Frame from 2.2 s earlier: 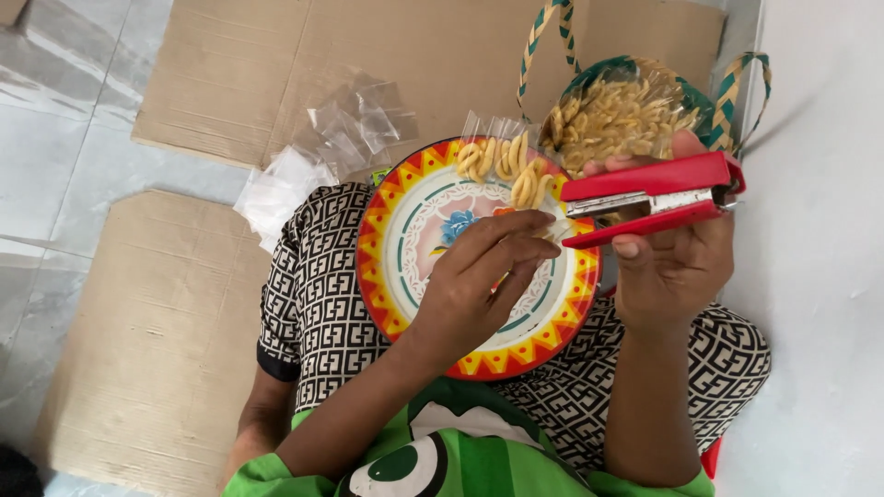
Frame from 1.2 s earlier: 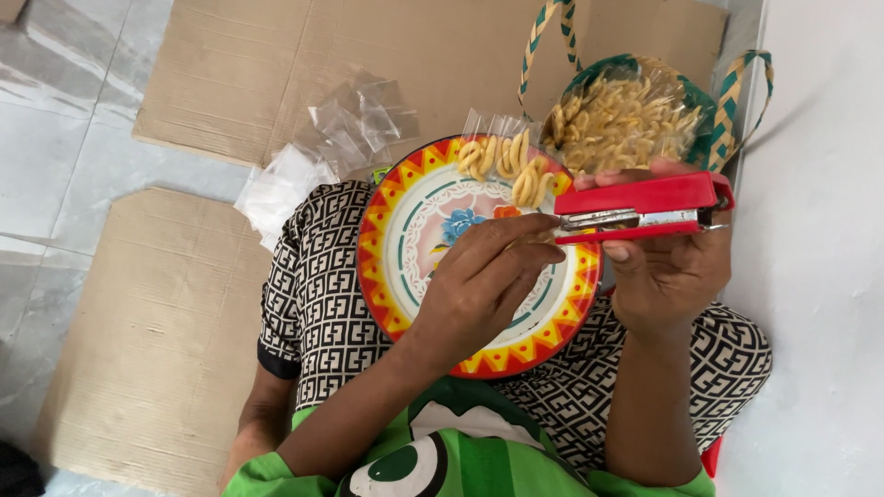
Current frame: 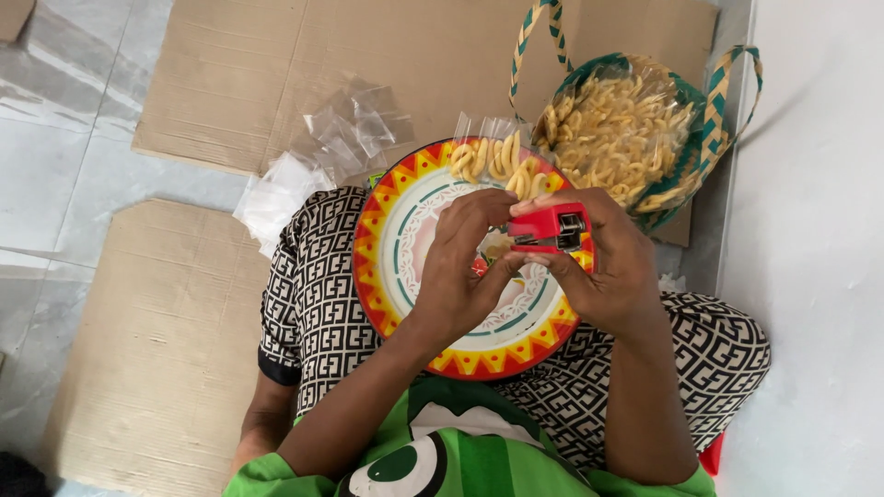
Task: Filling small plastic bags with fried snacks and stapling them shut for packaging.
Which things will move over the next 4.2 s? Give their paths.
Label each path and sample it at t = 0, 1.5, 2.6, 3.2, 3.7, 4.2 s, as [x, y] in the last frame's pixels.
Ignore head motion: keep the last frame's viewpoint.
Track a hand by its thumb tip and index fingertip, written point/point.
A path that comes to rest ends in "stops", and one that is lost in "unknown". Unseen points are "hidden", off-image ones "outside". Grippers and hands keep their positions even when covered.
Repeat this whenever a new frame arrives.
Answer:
red stapler: [548, 229] [673, 177] [589, 208] [568, 234] [565, 252] [622, 182]
small clear bag of fried snacks: [496, 248] [533, 240] [535, 244] [498, 255] [496, 257] [525, 246]
left hand: [530, 260]/[515, 216] [516, 235]/[525, 224] [530, 252]/[528, 230] [536, 265]/[517, 225] [533, 269]/[524, 228] [541, 266]/[544, 228]
right hand: [530, 256]/[546, 202] [638, 212]/[702, 137] [562, 239]/[607, 175] [545, 259]/[571, 202] [540, 265]/[556, 223] [612, 218]/[643, 141]

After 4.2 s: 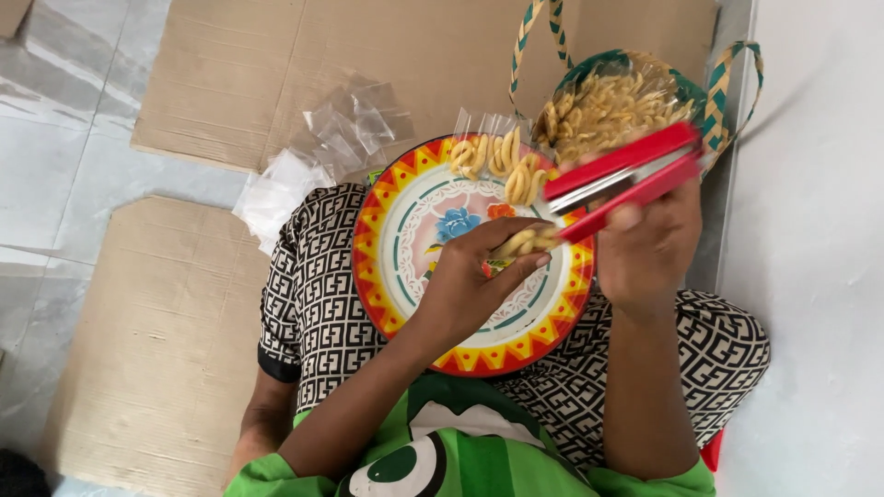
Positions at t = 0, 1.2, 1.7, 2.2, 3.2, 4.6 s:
red stapler: [623, 181] [823, 190] [714, 161] [681, 171] [670, 187] [635, 187]
small clear bag of fried snacks: [525, 244] [764, 150] [660, 166] [649, 183] hidden hidden
left hand: [542, 265]/[544, 227] [265, 149]/[256, 130] [283, 182]/[271, 167] [289, 185]/[275, 168] [299, 191]/[290, 173] [308, 199]/[302, 184]
right hand: [613, 216]/[644, 139] [838, 153]/[836, 151] [693, 160]/[703, 165] [672, 177]/[693, 176] [660, 199]/[696, 177] [625, 201]/[651, 192]

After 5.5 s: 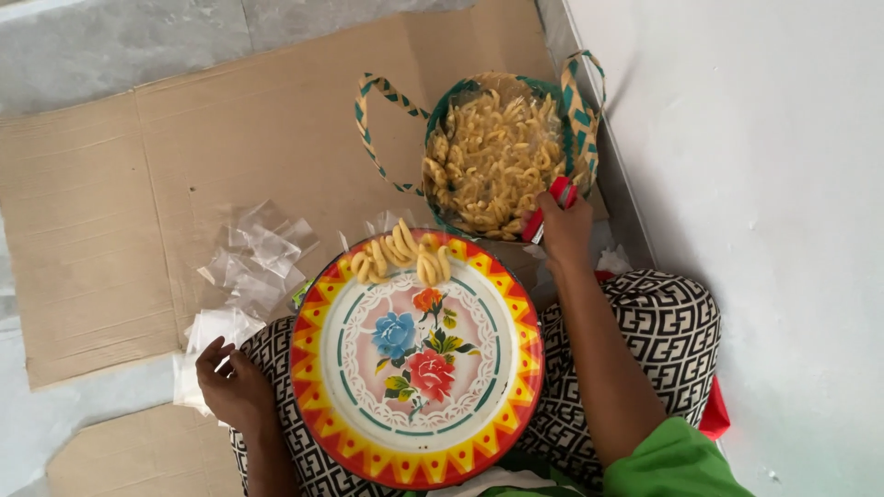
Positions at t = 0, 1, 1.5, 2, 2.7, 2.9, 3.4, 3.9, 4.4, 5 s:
red stapler: [550, 208] [539, 208] [569, 212] [595, 201] [484, 274] [493, 267] [498, 265] [500, 263] [579, 205] [572, 252]
small clear bag of fried snacks: [367, 258] [367, 258] [367, 258] [353, 261] [424, 327] [428, 323] [435, 328] [450, 328] [449, 360] [446, 376]
left hand: [233, 358]/[223, 343] [231, 357]/[219, 344] [234, 319]/[222, 298] [343, 251]/[330, 232] [419, 313]/[408, 306] [405, 311]/[398, 308] [395, 328]/[418, 322] [435, 328]/[444, 308] [441, 351]/[448, 331] [466, 376]/[459, 356]
right hand: [543, 196]/[544, 196] [530, 224]/[544, 223] [565, 180]/[554, 180] [628, 176]/[588, 155] [438, 293]/[443, 275] [448, 280]/[453, 270] [453, 279]/[457, 269] [458, 279]/[462, 267] [618, 184]/[589, 191] [569, 288]/[580, 196]

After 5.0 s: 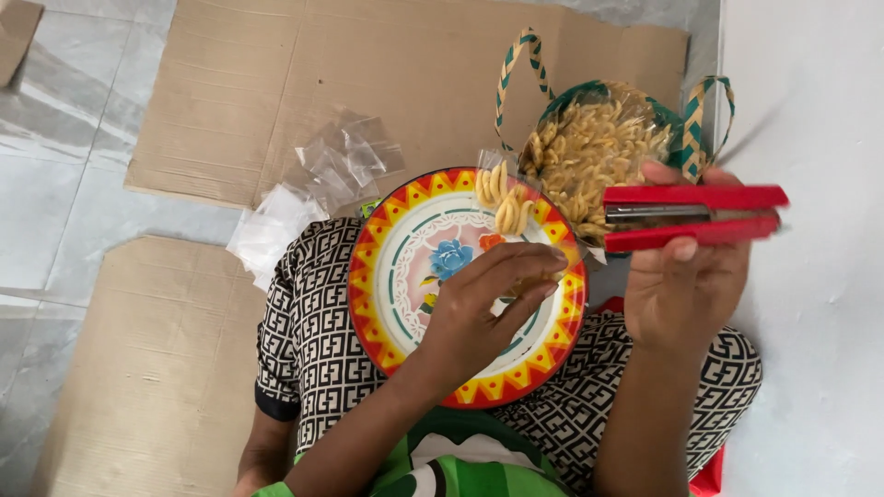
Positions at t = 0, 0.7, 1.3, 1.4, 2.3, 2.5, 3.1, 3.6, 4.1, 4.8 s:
red stapler: [693, 217] [676, 261] [637, 271] [616, 276] [567, 286] [577, 269] [637, 223] [703, 216] [625, 238] [598, 249]
small clear bag of fried snacks: [536, 282] [564, 282] [542, 270] [539, 272] [511, 279] [512, 280] [544, 264] [546, 272] [553, 281] [525, 270]
left hand: [550, 291]/[557, 266] [558, 298]/[569, 278] [566, 297]/[535, 241] [564, 304]/[551, 229] [548, 280]/[541, 246] [550, 285]/[539, 245] [531, 264]/[536, 252] [528, 265]/[536, 258] [539, 275]/[546, 264] [559, 296]/[544, 232]
right hand: [681, 242]/[719, 173] [650, 290]/[700, 214] [600, 276]/[641, 237] [585, 284]/[617, 240] [539, 287]/[558, 253] [565, 281]/[573, 245] [619, 248]/[646, 208] [694, 240]/[724, 177] [600, 264]/[639, 205] [576, 272]/[603, 222]

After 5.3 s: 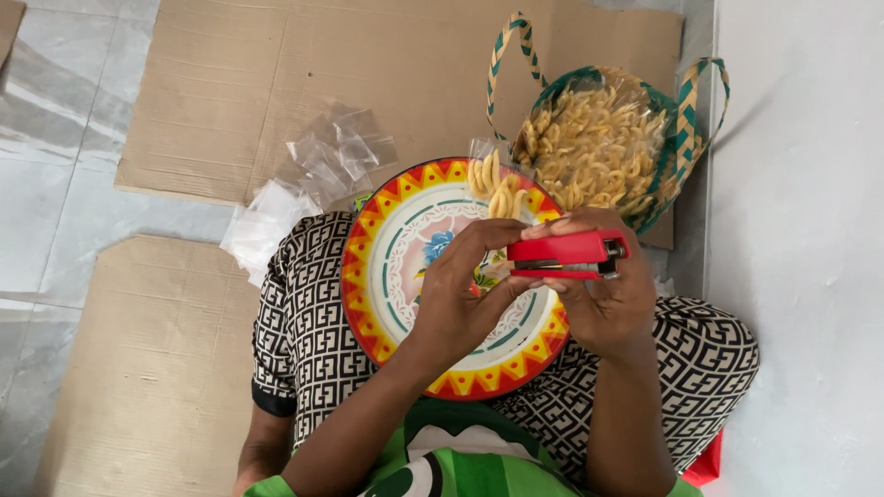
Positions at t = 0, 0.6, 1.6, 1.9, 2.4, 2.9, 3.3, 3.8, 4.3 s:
red stapler: [566, 254] [570, 244] [597, 248] [722, 224] [830, 173] [719, 164] [708, 172] [802, 169] [544, 188]
small clear bag of fried snacks: [497, 268] [506, 264] [520, 265] [643, 200] [757, 149] [675, 167] [655, 187] hidden hidden
left hand: [537, 276]/[523, 234] [541, 280]/[525, 232] [533, 280]/[536, 251] [436, 227]/[442, 202] [277, 200]/[282, 186] [291, 209]/[295, 196] [295, 208]/[298, 195] [315, 191]/[312, 173] [489, 200]/[508, 182]
right hand: [557, 265]/[566, 223] [556, 261]/[566, 217] [549, 252]/[557, 244] [704, 201]/[722, 195] [799, 154]/[812, 152] [704, 169]/[717, 169] [693, 172]/[701, 182] [777, 157]/[773, 152] [522, 195]/[520, 165]

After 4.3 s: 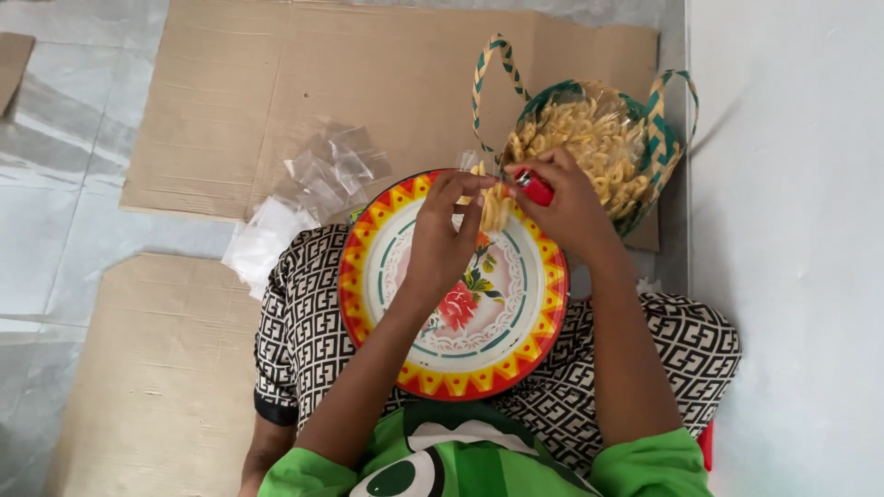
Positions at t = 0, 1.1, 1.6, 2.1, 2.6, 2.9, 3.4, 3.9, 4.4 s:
red stapler: [533, 188] [549, 209] [551, 210] [551, 209] [556, 200] [628, 171] [621, 171] [599, 205] [593, 209]
small clear bag of fried snacks: [495, 204] [496, 234] [496, 240] [492, 240] [501, 239] [507, 239] [518, 239] [528, 238] [525, 238]
left hand: [482, 200]/[498, 182] [500, 230]/[492, 201] [491, 224]/[479, 226] [473, 216]/[487, 221] [494, 232]/[502, 217] [497, 237]/[507, 221] [504, 256]/[519, 238] [513, 265]/[526, 250] [514, 265]/[527, 251]
right hand: [513, 195]/[510, 167] [512, 219]/[515, 206] [511, 215]/[519, 208] [511, 211]/[518, 207] [538, 182]/[531, 191] [679, 156]/[638, 155] [614, 197]/[648, 107] [581, 237]/[612, 163] [568, 238]/[601, 175]

